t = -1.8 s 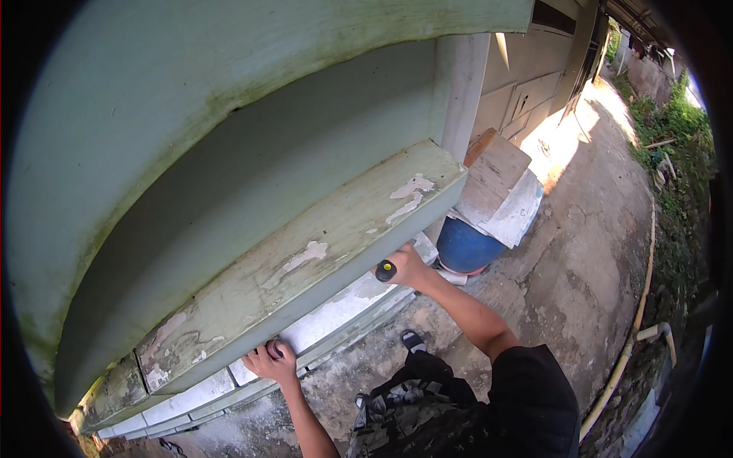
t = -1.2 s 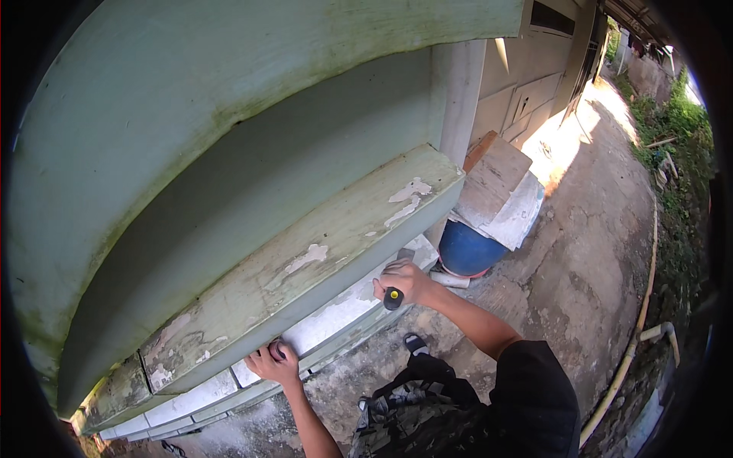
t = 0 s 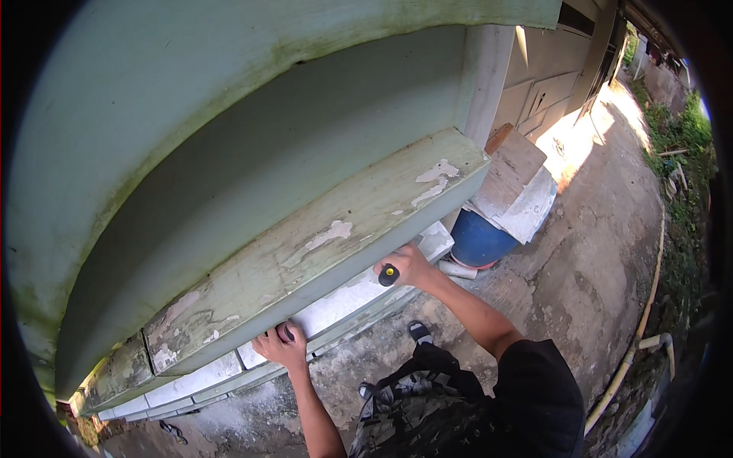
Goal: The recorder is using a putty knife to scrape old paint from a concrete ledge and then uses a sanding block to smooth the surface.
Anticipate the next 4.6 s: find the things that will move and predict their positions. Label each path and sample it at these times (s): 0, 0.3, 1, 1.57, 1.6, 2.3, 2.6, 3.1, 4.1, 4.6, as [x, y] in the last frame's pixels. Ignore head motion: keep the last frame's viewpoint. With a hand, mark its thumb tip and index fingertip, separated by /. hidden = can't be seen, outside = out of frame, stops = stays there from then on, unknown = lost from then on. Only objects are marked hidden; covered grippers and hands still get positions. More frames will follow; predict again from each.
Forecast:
putty knife with black and yellow handle: [392, 270] [345, 326] [307, 344] [295, 328] [295, 329] [352, 291] [353, 290] [346, 294] [376, 259] [382, 265]
left hand: [286, 326]/[277, 320] [293, 325]/[262, 314] [309, 410]/[298, 403] [324, 439]/[324, 436] [325, 439]/[325, 436] [329, 419]/[336, 417] [334, 417]/[342, 415] [329, 430]/[343, 419] [334, 413]/[340, 411] [329, 411]/[334, 409]
right hand: [377, 270]/[383, 270] [325, 335]/[333, 336] [288, 344]/[300, 348] [279, 325]/[287, 333] [279, 325]/[285, 331] [335, 287]/[349, 294] [335, 290]/[346, 291] [326, 290]/[342, 296] [365, 260]/[364, 259] [365, 265]/[377, 271]

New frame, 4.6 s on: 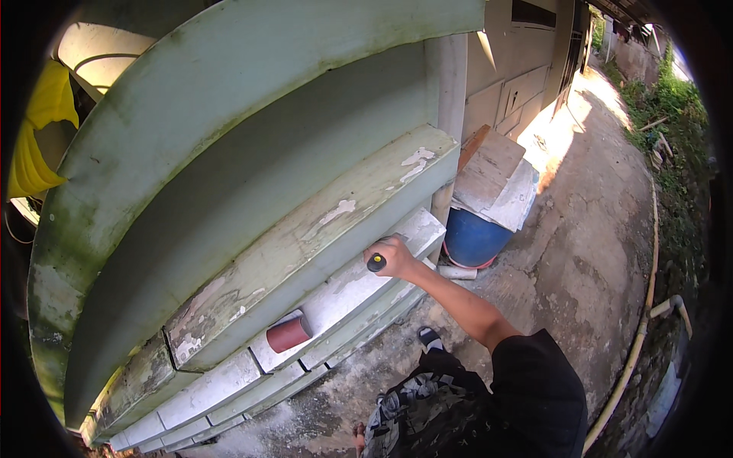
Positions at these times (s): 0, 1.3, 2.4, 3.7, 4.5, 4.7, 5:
putty knife with black and yellow handle: [380, 259] [398, 229] [362, 315] [361, 305] [363, 315] [366, 298] [366, 304]
left hand: [349, 422]/[354, 420] [358, 415]/[361, 415] [361, 425]/[364, 425] [365, 422]/[366, 422] [352, 361]/[352, 356] [343, 331]/[340, 318] [355, 327]/[343, 306]
right hand: [365, 261]/[376, 264] [381, 233]/[389, 235] [339, 320]/[350, 320] [338, 302]/[358, 306] [339, 318]/[354, 319] [351, 300]/[361, 301] [349, 307]/[358, 307]

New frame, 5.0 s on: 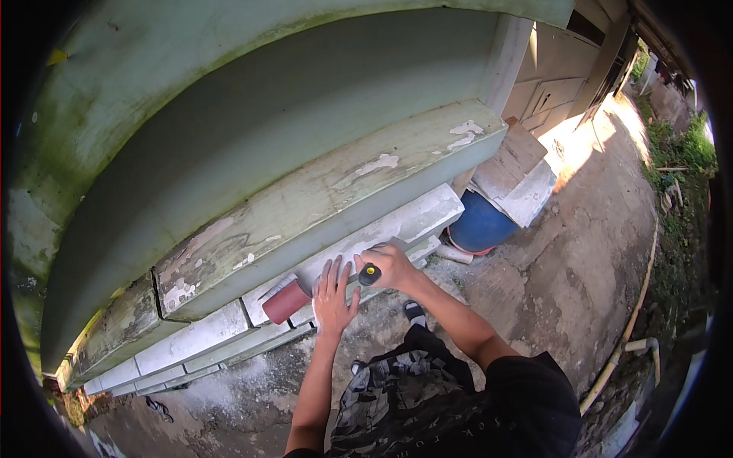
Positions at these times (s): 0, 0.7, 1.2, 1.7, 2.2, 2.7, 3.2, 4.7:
curled red sandpaper: [286, 301] [286, 290] [279, 292] [280, 291] [282, 289] [314, 277] [325, 269] [312, 276]
left hand: [356, 290]/[349, 266] [288, 292]/[270, 277] [282, 291]/[267, 280] [282, 291]/[267, 279] [283, 289]/[269, 278] [319, 281]/[301, 265] [331, 278]/[313, 258] [324, 283]/[308, 261]
right hand: [357, 268]/[367, 269] [364, 255]/[380, 263] [349, 281]/[357, 281] [358, 275]/[367, 276] [348, 282]/[354, 280] [368, 259]/[373, 259] [359, 269]/[375, 275] [363, 260]/[371, 260]

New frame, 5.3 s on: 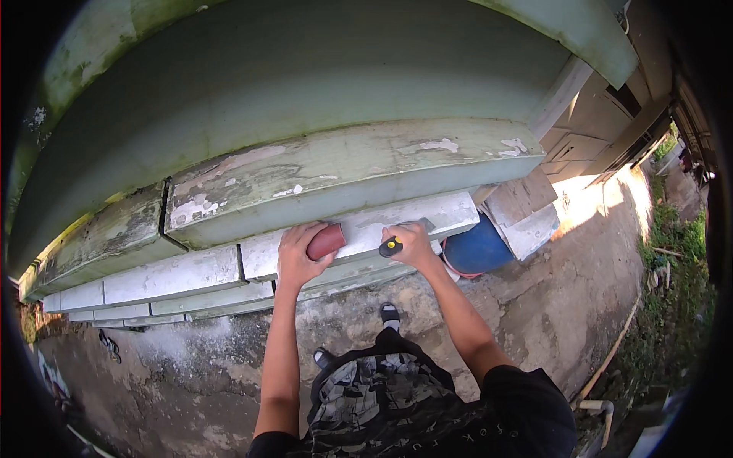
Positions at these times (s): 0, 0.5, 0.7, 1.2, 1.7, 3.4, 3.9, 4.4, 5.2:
putty knife with black and yellow handle: [399, 242] [445, 223] [443, 230] [432, 259] [418, 263] [418, 238] [412, 235] [410, 237] [407, 230]
left hand: [329, 251]/[322, 226] [331, 252]/[322, 227] [327, 255]/[320, 227] [320, 263]/[315, 233] stops
right hand: [381, 237]/[393, 243] [434, 205]/[440, 219] [449, 224]/[450, 226] [430, 267]/[435, 258] [421, 271]/[425, 268] [425, 261]/[415, 234] [406, 246]/[400, 223] [402, 240]/[401, 225] [401, 234]/[400, 218]

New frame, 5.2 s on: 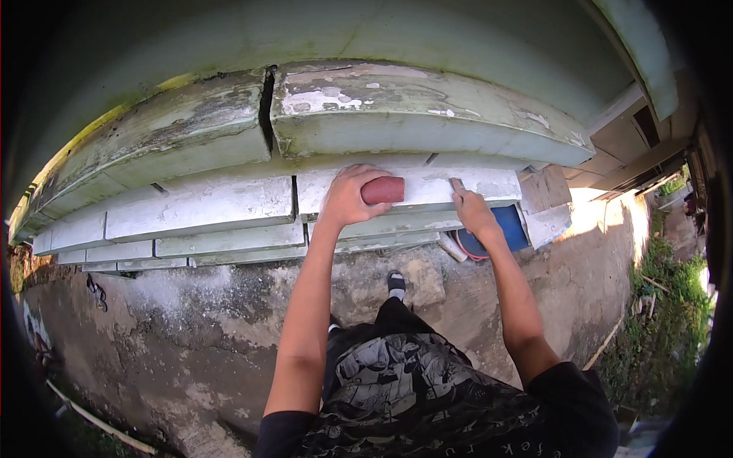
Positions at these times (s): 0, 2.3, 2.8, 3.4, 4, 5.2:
putty knife with black and yellow handle: [460, 194] [513, 211] [508, 190] [506, 185] [509, 189] [495, 185]
curled red sandpaper: [383, 191] [367, 193] [358, 196] [361, 199] stops
left hand: [385, 206]/[387, 176] [373, 209]/[368, 179] [364, 210]/[356, 181] [368, 213]/[360, 183] stops
right hand: [455, 195]/[454, 180] [516, 219]/[522, 213] [538, 176]/[527, 188] [529, 168]/[524, 170] [527, 171]/[522, 176] [513, 166]/[507, 173]

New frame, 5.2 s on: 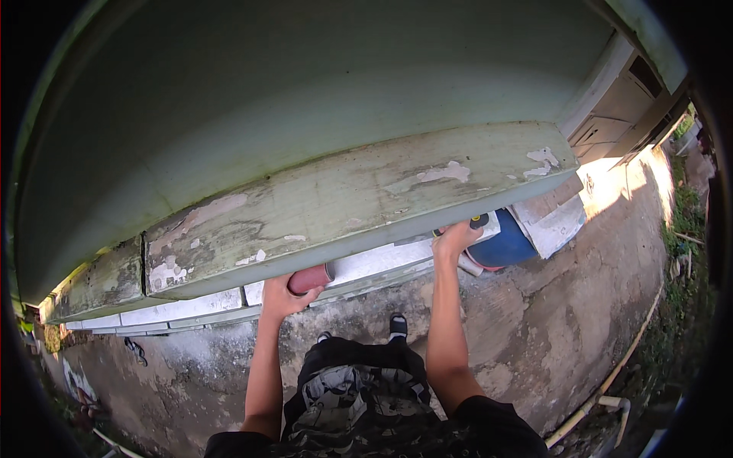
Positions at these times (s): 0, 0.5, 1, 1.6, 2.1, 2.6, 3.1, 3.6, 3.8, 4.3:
putty knife with black and yellow handle: [456, 228] [471, 225] [474, 225] [434, 242] [332, 283] [325, 274] [313, 291] [301, 300] [296, 319] [321, 279]
left hand: [320, 291]/[305, 261] [318, 290]/[305, 261] [318, 290]/[305, 262] [319, 291]/[306, 263] [314, 292]/[307, 261] [313, 297]/[306, 265] [310, 295]/[306, 265] [302, 287]/[304, 265] [303, 288]/[306, 263] [309, 294]/[303, 268]
right hand: [475, 199]/[470, 208] [484, 198]/[485, 206] [486, 198]/[484, 204] [422, 222]/[427, 242] [313, 273]/[336, 281] [315, 268]/[332, 273] [305, 286]/[317, 280] [279, 301]/[284, 296] [270, 329]/[280, 322] [302, 278]/[305, 272]

